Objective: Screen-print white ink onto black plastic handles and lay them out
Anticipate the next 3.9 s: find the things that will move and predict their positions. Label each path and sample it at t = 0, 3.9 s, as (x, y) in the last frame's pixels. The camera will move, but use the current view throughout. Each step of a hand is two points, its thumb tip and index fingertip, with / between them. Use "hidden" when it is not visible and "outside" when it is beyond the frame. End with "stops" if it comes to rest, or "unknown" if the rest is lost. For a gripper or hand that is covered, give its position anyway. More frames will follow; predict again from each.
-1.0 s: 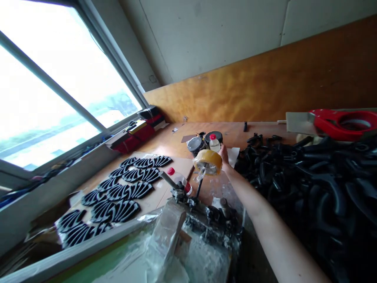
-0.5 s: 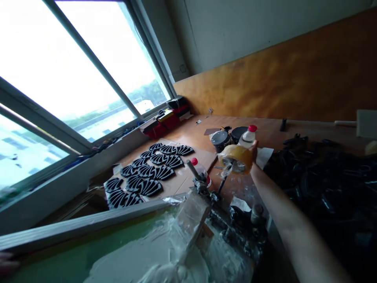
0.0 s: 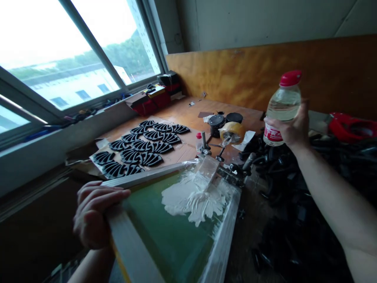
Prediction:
clear plastic bottle with red cap: (282, 110) (234, 126)
right hand: (268, 117)/(287, 98) (249, 124)/(249, 121)

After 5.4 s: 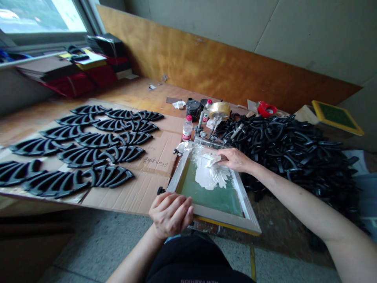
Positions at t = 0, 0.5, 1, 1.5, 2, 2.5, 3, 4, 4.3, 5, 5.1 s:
clear ink-stained squeegee: (214, 160) (216, 162) (222, 160) (209, 156) (198, 152) (199, 151) (204, 150) (209, 155) (207, 155) (211, 155) (211, 154)
right hand: (219, 163)/(219, 161) (219, 166)/(220, 164) (225, 162)/(223, 162) (213, 160)/(212, 157) (202, 157)/(200, 154) (203, 156)/(203, 153) (209, 156)/(209, 154) (214, 162)/(213, 159) stops

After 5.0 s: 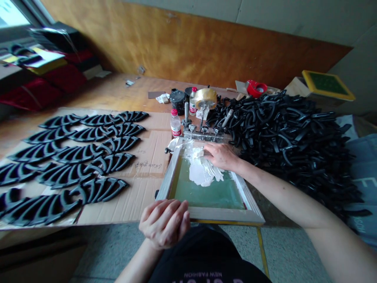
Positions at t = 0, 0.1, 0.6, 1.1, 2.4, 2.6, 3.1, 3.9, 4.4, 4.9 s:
screen-printing frame with green mesh: (206, 181) (206, 182) (206, 181) (206, 181) (208, 164) (210, 148) (208, 139) (213, 136) (202, 180) (200, 178)
clear ink-stained squeegee: (200, 152) (200, 151) (222, 159) (223, 155) (219, 133) (219, 133) (219, 133) (219, 133) (219, 133) (201, 185)
black plastic handle: hidden hidden hidden hidden hidden (246, 175) (247, 173) (198, 182) hidden hidden
left hand: (184, 209)/(188, 205) (184, 209)/(188, 205) (184, 209)/(188, 205) (183, 208)/(188, 205) (179, 183)/(183, 183) (171, 140)/(171, 142) (136, 127)/(164, 137) (124, 119)/(168, 134) (174, 190)/(173, 180) (176, 191)/(172, 182)
right hand: (208, 157)/(206, 154) (206, 156)/(204, 153) (223, 163)/(223, 161) (223, 156)/(222, 155) (247, 142)/(243, 140) (251, 170)/(246, 166) (253, 170)/(252, 165) (196, 189)/(192, 178) (224, 159)/(225, 148) (207, 181)/(202, 184)

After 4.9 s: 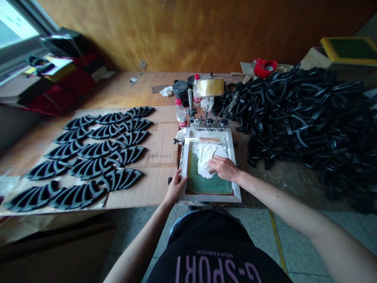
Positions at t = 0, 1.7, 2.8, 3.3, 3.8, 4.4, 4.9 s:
screen-printing frame with green mesh: (209, 165) (206, 122) (216, 148) (216, 153) (209, 166) (209, 166) (217, 143)
clear ink-stained squeegee: (210, 166) (212, 124) (212, 124) (212, 124) (208, 153) (212, 170) (210, 121)
black plastic handle: hidden (183, 169) hidden hidden (168, 172) stops
left hand: (187, 177)/(183, 169) (188, 168)/(189, 174) (166, 138)/(179, 142) (167, 144)/(181, 147) (185, 171)/(183, 162) (186, 170)/(183, 164) (165, 133)/(177, 134)
right hand: (216, 166)/(211, 169) (225, 165)/(220, 165) (211, 163)/(211, 157) (240, 135)/(237, 136) (209, 155)/(208, 154) (215, 169)/(211, 171) (240, 124)/(239, 127)

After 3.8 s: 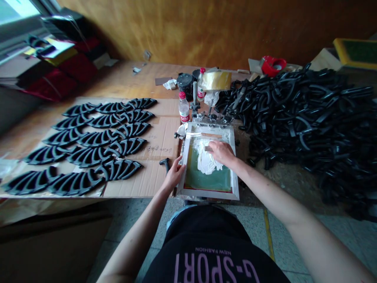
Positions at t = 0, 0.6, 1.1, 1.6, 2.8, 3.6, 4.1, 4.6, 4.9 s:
screen-printing frame with green mesh: (209, 163) (209, 162) (220, 140) (220, 115) (217, 156) (209, 162) (214, 163) (230, 116) (230, 116)
clear ink-stained squeegee: (210, 149) (212, 166) (216, 116) (216, 116) (216, 116) (212, 159) (214, 131) (218, 102) (218, 102)
black plastic handle: hidden hidden (214, 162) (198, 169) hidden (163, 167) stops
black plastic handle: hidden hidden hidden hidden hidden hidden hidden (211, 160) (180, 171)
left hand: (185, 165)/(183, 157) (186, 165)/(183, 159) (168, 125)/(180, 127) (203, 167)/(207, 173) (170, 144)/(182, 146) (185, 166)/(183, 161) (179, 155)/(182, 154) (201, 147)/(205, 152) (184, 168)/(188, 174)
right hand: (210, 152)/(209, 150) (215, 166)/(211, 167) (245, 121)/(243, 125) (206, 169)/(206, 170) unknown

